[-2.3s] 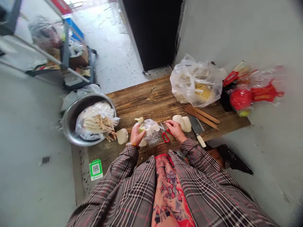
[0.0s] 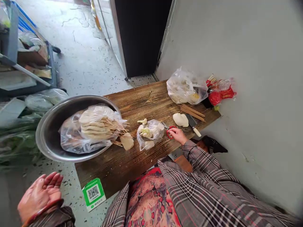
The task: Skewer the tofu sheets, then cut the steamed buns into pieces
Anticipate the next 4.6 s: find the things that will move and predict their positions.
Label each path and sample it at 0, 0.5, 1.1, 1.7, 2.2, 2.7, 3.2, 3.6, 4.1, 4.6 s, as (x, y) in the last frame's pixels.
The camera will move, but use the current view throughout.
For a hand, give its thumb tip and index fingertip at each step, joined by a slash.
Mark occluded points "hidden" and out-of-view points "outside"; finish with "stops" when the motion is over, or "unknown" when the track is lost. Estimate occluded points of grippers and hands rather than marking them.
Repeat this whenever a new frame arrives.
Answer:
wooden skewer: hidden hidden (182, 108) (172, 127) (173, 127) (171, 126) (175, 129) (175, 129) (175, 131) (172, 131)
pale cauliflower floret: (143, 122) (143, 122) (143, 122) (145, 123) (143, 121) (160, 121) (164, 127) (166, 127) (170, 128) (167, 128)
right hand: (169, 131)/(167, 133) (187, 114)/(187, 114) (182, 107)/(181, 109) (175, 125)/(173, 127) (177, 126)/(174, 128) (178, 128)/(171, 127) (181, 131)/(173, 130) (182, 131)/(175, 131) (177, 131)/(175, 134) (175, 133)/(170, 135)

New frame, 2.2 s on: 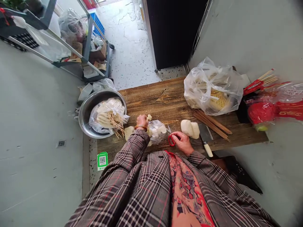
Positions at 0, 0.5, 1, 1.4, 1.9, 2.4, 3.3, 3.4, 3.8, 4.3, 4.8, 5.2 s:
wooden skewer: (169, 136) (162, 135) (163, 141) (164, 141) (165, 142) (161, 141) stops
pale cauliflower floret: (149, 118) (156, 126) (156, 134) (158, 134) (163, 136) (161, 135) (155, 133) (155, 133) stops
left hand: (151, 118)/(149, 120) (155, 132)/(157, 132) (157, 140)/(156, 140) (160, 141)/(159, 144) (165, 142)/(165, 144) (158, 139)/(159, 142) (154, 136)/(154, 138) (154, 136)/(154, 139) (154, 137)/(154, 139) (153, 138)/(154, 140) (153, 140)/(154, 141) (153, 141)/(154, 142)
right hand: (173, 136)/(171, 137) (168, 141)/(162, 137) (169, 146)/(162, 142) (172, 146)/(165, 142) (167, 143)/(165, 145) (164, 145)/(159, 144) (168, 146)/(161, 142) stops

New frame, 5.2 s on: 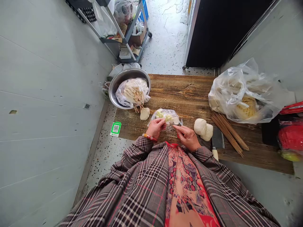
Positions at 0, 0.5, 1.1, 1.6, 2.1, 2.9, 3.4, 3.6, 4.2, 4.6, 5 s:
wooden skewer: (172, 125) (171, 125) (171, 127) (171, 125) (176, 125) (177, 126) (177, 128) (178, 128) (175, 129) stops
pale cauliflower floret: (168, 119) (168, 118) (171, 122) (171, 121) (176, 121) (175, 123) (176, 125) (176, 125) (173, 126) stops
pale cauliflower floret: hidden hidden (158, 116) (158, 116) (160, 117) (161, 118) (159, 117) (159, 118) (160, 116) (163, 118) (167, 120)
left hand: (167, 120)/(166, 123) (168, 119)/(166, 124) (170, 122)/(169, 128) (170, 121)/(169, 129) (156, 116)/(157, 115) (161, 120)/(160, 119) (159, 120)/(157, 120) (158, 121)/(156, 120) (162, 118)/(159, 114) (165, 117)/(162, 116) (168, 119)/(165, 119)
right hand: (177, 131)/(172, 127) (175, 129)/(170, 126) (172, 130)/(171, 132) (171, 127)/(170, 133) (177, 126)/(174, 126) (177, 128)/(174, 129) (177, 129)/(174, 131) (178, 130)/(174, 130) (175, 131)/(172, 131) stops

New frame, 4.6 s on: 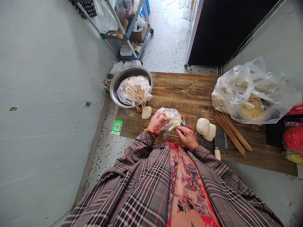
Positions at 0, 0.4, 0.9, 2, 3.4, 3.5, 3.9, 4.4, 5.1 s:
pale cauliflower floret: (166, 117) (170, 119) (170, 117) (171, 121) (168, 120) (168, 119) (171, 120) (170, 121) (176, 120)
left hand: (168, 117)/(165, 115) (170, 118)/(167, 118) (171, 118)/(167, 118) (173, 124)/(171, 124) (169, 120)/(164, 121) (170, 120)/(165, 121) (173, 123)/(168, 123) (171, 119)/(169, 122) (165, 116)/(164, 118)

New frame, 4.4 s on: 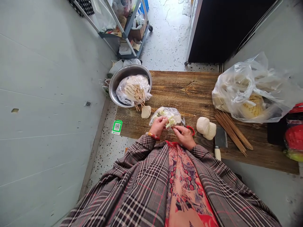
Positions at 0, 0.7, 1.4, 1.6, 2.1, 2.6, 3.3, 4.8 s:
wooden skewer: (173, 126) (179, 125) (178, 122) (178, 123) (176, 122) (178, 123) (181, 123) (177, 124)
pale cauliflower floret: (171, 123) (177, 122) stops
pale cauliflower floret: (169, 120) (175, 120) (175, 117) (176, 117) (173, 117) (174, 118) stops
small cauliflower floret: hidden hidden (161, 112) (162, 111) (160, 113) (165, 115) (168, 116) (172, 119)
left hand: (170, 119)/(168, 122) (164, 115)/(164, 118) (162, 114)/(162, 112) (162, 113)/(160, 112) (163, 113)/(161, 113) (168, 115)/(165, 115) (173, 116)/(166, 116) (172, 119)/(169, 118)
right hand: (174, 129)/(171, 129) (179, 127)/(176, 125) (179, 125)/(176, 125) (179, 125)/(177, 125) (178, 126)/(174, 125) (180, 127)/(175, 125) (182, 127)/(178, 125) (178, 126)/(175, 127)

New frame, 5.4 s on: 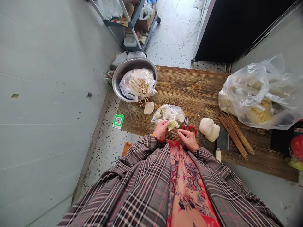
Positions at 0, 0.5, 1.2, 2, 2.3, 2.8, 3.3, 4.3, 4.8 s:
wooden skewer: (177, 129) (174, 127) (179, 125) stops
pale cauliflower floret: (175, 126) (171, 124) (176, 121) (174, 122) (177, 121) stops
pale cauliflower floret: (173, 124) (169, 122) (174, 119) (172, 120) (174, 119) stops
small cauliflower floret: (170, 125) (167, 124) (171, 120) (170, 121) (172, 120) (174, 119) stops
small cauliflower floret: hidden hidden (161, 111) (166, 111) (170, 113) (171, 113) (171, 113) (173, 113) (174, 114)
left hand: (173, 121)/(171, 124) (165, 116)/(164, 119) (160, 117)/(160, 114) (166, 110)/(164, 112) (171, 112)/(167, 114) (172, 113)/(167, 115) (172, 114)/(167, 116) (172, 117)/(171, 117) (173, 118)/(172, 118)
right hand: (178, 132)/(174, 131) (175, 130)/(171, 128) (179, 128)/(176, 126) (179, 128)/(175, 126) (182, 129)/(177, 126) (183, 129)/(179, 127) (183, 129)/(178, 127) (181, 128)/(177, 128) (181, 128)/(176, 127)

